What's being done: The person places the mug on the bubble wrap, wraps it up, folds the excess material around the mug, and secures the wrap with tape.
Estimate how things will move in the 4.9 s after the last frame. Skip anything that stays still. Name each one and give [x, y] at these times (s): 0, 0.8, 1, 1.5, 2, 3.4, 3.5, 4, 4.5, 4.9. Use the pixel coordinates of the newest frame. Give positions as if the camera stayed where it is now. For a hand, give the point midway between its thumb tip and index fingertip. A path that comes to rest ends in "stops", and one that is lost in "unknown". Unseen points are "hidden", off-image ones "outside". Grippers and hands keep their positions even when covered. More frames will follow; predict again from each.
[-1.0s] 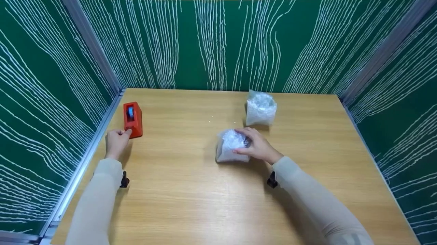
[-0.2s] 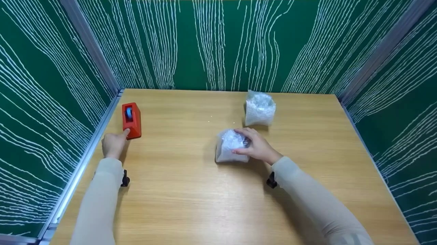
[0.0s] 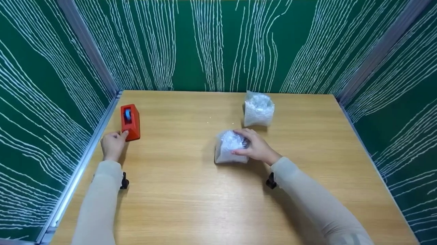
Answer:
strip of clear tape: hidden [126, 130] [126, 130] [124, 132] [119, 128] [169, 114] [174, 116] [190, 121] [204, 127] [216, 131]
left hand: [134, 135] [134, 134] [134, 134] [133, 135] [132, 129] [179, 113] [183, 113] [199, 120] [213, 125] [225, 130]

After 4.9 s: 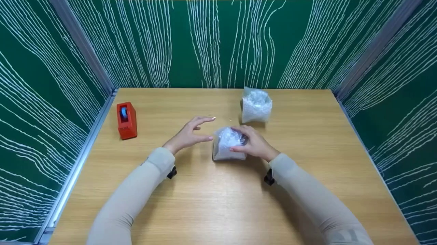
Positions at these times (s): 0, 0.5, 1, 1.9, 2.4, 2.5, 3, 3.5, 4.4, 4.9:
strip of clear tape: [214, 128] [226, 135] [231, 141] [230, 137] [230, 135] [230, 135] [230, 135] hidden hidden hidden
left hand: [223, 127] [236, 133] [242, 141] [240, 137] [241, 135] [240, 134] [241, 133] stops

